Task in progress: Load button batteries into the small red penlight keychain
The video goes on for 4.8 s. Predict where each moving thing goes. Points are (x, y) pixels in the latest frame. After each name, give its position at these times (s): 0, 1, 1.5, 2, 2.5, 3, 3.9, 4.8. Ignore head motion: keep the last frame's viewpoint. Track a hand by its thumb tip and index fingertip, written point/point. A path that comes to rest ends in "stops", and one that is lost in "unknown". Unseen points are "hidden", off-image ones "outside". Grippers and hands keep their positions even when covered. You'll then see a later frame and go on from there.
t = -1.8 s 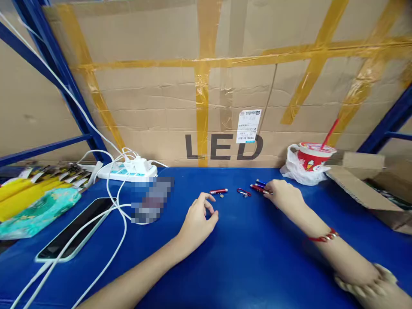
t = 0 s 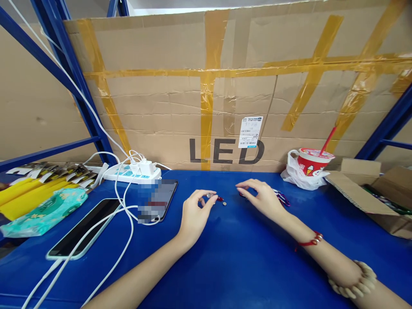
red penlight body: (214, 197) (202, 196) (210, 199) (213, 204) (225, 195) (223, 196) (202, 186) (208, 189)
left hand: (216, 196)/(217, 194) (211, 189)/(214, 188) (216, 198)/(220, 197) (218, 203)/(222, 202) (228, 197)/(232, 195) (226, 198)/(229, 196) (207, 192)/(207, 187) (213, 190)/(211, 193)
right hand: (239, 189)/(236, 188) (246, 194)/(243, 194) (253, 197)/(250, 198) (246, 195)/(247, 196) (230, 193)/(233, 194) (232, 192)/(234, 191) (227, 202)/(231, 203) (220, 207)/(216, 207)

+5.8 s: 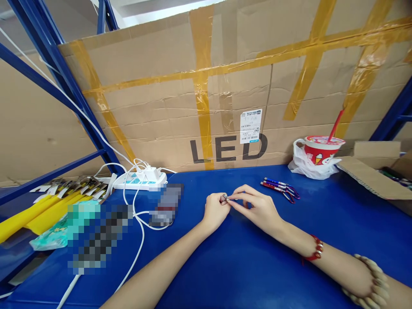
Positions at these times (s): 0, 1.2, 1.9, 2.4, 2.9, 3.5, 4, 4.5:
silver button battery: hidden hidden hidden hidden hidden (236, 200) (229, 196) (227, 199)
left hand: (226, 203)/(222, 206) (223, 200)/(217, 204) (225, 197)/(217, 203) (229, 200)/(222, 206) (227, 202)/(222, 206) (230, 195)/(219, 203) (233, 200)/(227, 205) (230, 202)/(230, 204)
right hand: (233, 201)/(229, 200) (235, 203)/(231, 198) (230, 208)/(227, 207) (234, 196)/(231, 196) (233, 200)/(229, 198) (239, 200)/(237, 201) (234, 198)/(229, 198) (233, 202)/(227, 202)

